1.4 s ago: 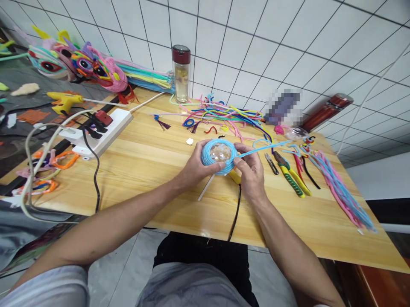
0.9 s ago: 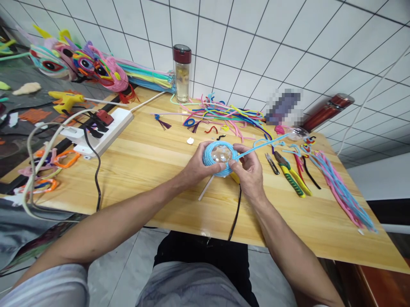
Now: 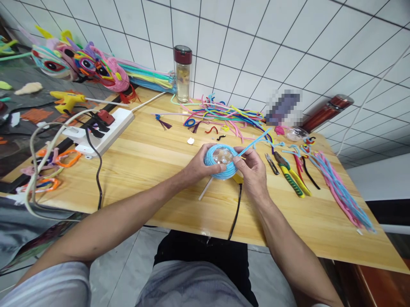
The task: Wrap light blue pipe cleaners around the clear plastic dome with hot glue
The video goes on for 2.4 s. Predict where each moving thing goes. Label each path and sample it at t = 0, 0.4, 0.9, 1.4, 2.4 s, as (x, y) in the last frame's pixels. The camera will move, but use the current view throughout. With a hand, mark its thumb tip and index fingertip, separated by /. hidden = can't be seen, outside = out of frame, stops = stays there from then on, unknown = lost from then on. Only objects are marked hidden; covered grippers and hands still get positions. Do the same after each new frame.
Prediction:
right hand: (233, 156)/(235, 151) (232, 157)/(233, 151) (231, 157)/(232, 150) (229, 158)/(232, 151) (226, 161)/(231, 151)

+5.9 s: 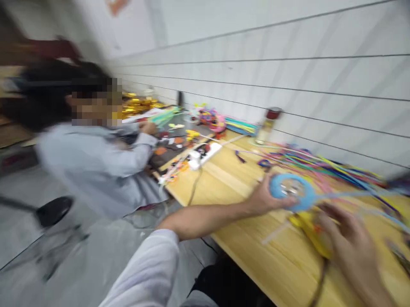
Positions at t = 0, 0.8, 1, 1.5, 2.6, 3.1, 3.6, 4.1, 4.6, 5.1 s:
clear plastic dome wrapped in light blue pipe cleaner: (291, 191) (302, 210) (301, 212) (308, 210) (278, 172) (279, 140) (352, 201) (335, 222) (337, 230) (340, 232)
yellow hot glue gun with black cord: (309, 229) (309, 229) (309, 229) (309, 229) (307, 218) (260, 189) (226, 169) stops
left hand: (302, 205)/(282, 178) (310, 223)/(293, 191) (309, 223)/(298, 195) (306, 215)/(299, 189) (286, 175)/(267, 157) (285, 142)/(258, 124) (382, 218)/(331, 177) (350, 239)/(324, 199) (349, 246)/(326, 206) (355, 249)/(332, 208)
right hand: (315, 213)/(318, 206) (317, 214)/(315, 199) (317, 216)/(310, 197) (323, 213)/(318, 200) (311, 234)/(309, 220) unknown

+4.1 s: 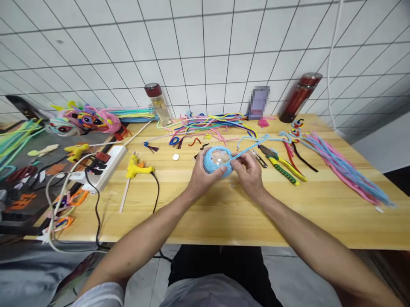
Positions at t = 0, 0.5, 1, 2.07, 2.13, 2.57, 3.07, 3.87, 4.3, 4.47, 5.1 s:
left hand: (226, 168)/(211, 149) (228, 172)/(217, 152) (228, 172)/(219, 151) (225, 167)/(212, 146) (224, 166)/(211, 146) (226, 168)/(215, 149) unknown
right hand: (233, 160)/(233, 158) (232, 163)/(232, 156) (232, 164)/(229, 152) stops

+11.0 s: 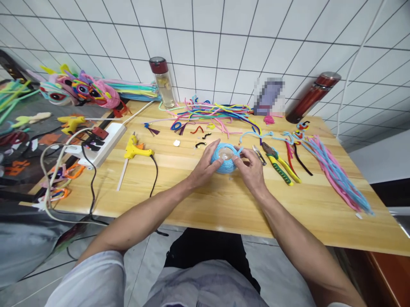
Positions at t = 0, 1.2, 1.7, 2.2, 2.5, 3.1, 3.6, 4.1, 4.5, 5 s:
clear plastic dome wrapped in light blue pipe cleaner: (225, 158) (227, 153) (226, 149) (224, 150) (223, 149) (221, 147) (224, 148) (224, 145) (81, 85) (19, 143)
left hand: (222, 160)/(221, 142) (224, 157)/(219, 138) (220, 150)/(219, 132) (222, 152)/(220, 133) (223, 154)/(220, 135) (223, 153)/(216, 133) (221, 153)/(219, 134) (221, 152)/(218, 130) (56, 94)/(64, 70) (17, 158)/outside
right hand: (232, 156)/(232, 149) (236, 155)/(236, 144) (235, 150)/(235, 139) (235, 149)/(235, 139) (234, 148)/(234, 139) (228, 150)/(230, 137) (228, 150)/(231, 137) unknown

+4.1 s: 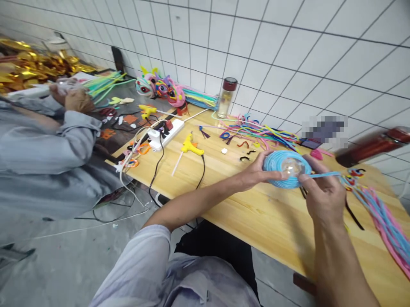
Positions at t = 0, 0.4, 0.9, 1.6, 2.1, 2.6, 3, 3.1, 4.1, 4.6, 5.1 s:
clear plastic dome wrapped in light blue pipe cleaner: (288, 169) (223, 101) (158, 125) (241, 134) (245, 154) (246, 157) stops
yellow hot glue gun with black cord: (190, 146) (190, 146) (190, 148) (293, 181) (279, 182) (283, 183) (278, 184) stops
left hand: (290, 175)/(280, 152) (218, 105)/(207, 86) (162, 136)/(139, 111) (250, 147)/(227, 123) (250, 163)/(234, 142) (251, 164)/(237, 146) (250, 164)/(238, 147) (250, 164)/(238, 147) (252, 163)/(238, 145) stops

